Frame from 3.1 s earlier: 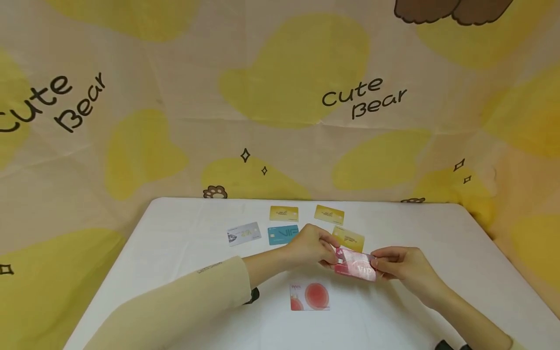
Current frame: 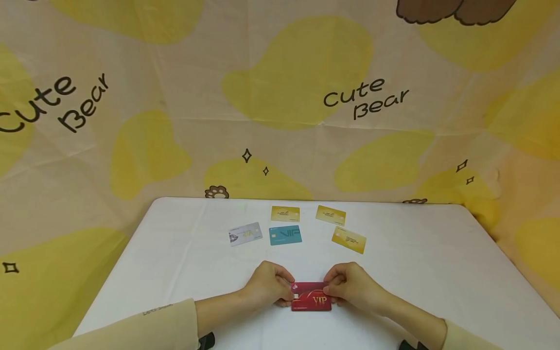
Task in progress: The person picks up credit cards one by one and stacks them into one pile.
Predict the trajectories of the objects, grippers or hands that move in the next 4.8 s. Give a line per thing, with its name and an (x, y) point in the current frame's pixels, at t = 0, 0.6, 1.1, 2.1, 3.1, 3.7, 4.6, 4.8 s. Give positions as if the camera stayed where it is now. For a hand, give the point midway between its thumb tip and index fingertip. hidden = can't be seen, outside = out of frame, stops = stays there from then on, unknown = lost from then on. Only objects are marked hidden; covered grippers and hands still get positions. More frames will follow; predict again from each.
left hand: (293, 292) (293, 293) (293, 293) (288, 283) (279, 244) (269, 234) stops
right hand: (321, 290) (320, 292) (320, 292) (322, 275) (314, 242) (309, 230) (298, 230) (297, 230)

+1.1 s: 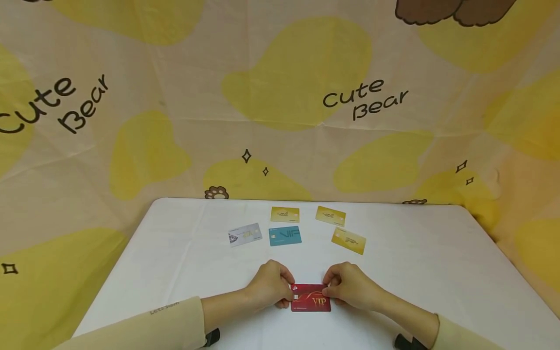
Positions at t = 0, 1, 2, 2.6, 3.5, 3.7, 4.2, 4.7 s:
left hand: (293, 294) (287, 284) (278, 244) (268, 235) (265, 233) (267, 235) stops
right hand: (320, 293) (322, 275) (314, 243) (308, 231) (298, 231) (297, 230) (294, 234) (294, 234)

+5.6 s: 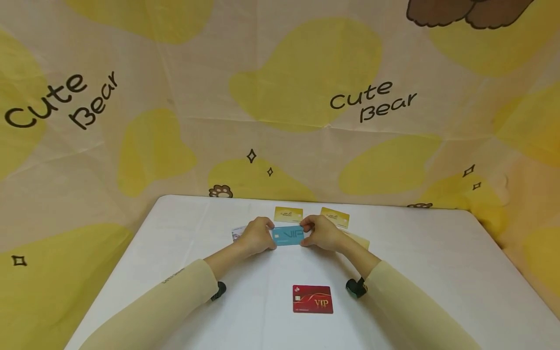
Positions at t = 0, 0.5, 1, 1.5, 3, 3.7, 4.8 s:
teal VIP card: (288, 235) (288, 236) (288, 236) (289, 235) (299, 245) (303, 257) (310, 280)
left hand: (272, 239) (271, 238) (270, 237) (270, 233) (280, 242) (283, 253) (290, 275)
right hand: (297, 235) (298, 236) (297, 234) (299, 231) (311, 240) (315, 252) (322, 275)

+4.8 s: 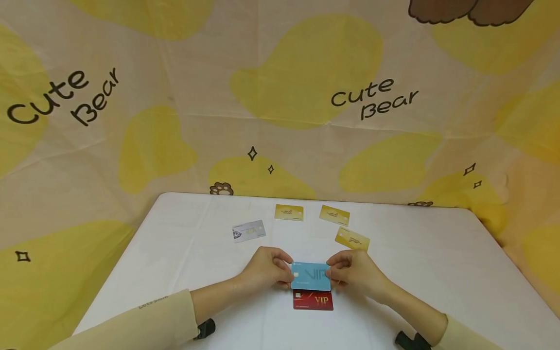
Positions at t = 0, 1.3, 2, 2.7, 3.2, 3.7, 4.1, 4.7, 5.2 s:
teal VIP card: (311, 276) (313, 292) stops
left hand: (291, 272) (293, 290) (293, 292) (292, 292) (293, 292) (289, 284) (284, 272) (263, 242) (244, 227)
right hand: (323, 271) (324, 290) (325, 292) (324, 293) (324, 293) (322, 281) (318, 265) (305, 240) (289, 227)

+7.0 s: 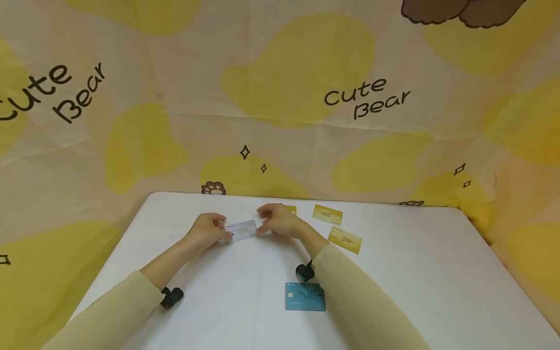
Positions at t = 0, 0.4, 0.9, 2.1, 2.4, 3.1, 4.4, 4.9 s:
silver VIP card: (242, 231) (241, 230) (241, 230) (242, 229) (239, 230) (248, 228) (274, 239) (283, 246)
left hand: (224, 230) (225, 234) (224, 236) (223, 230) (222, 230) (230, 228) (255, 238) (262, 246)
right hand: (252, 223) (249, 225) (248, 229) (252, 224) (251, 224) (261, 221) (285, 232) (293, 241)

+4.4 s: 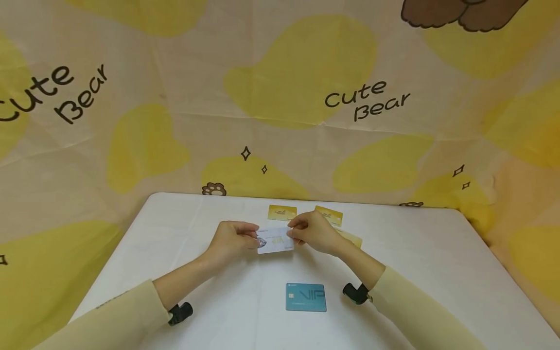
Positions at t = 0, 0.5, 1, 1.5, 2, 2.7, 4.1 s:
silver VIP card: (275, 240) (283, 248) (288, 258) (294, 266) (302, 274) (307, 286) (307, 297)
left hand: (255, 239) (262, 247) (268, 255) (275, 263) (283, 271) (290, 282) (287, 292)
right hand: (285, 233) (293, 242) (299, 251) (306, 259) (314, 268) (318, 280) (317, 292)

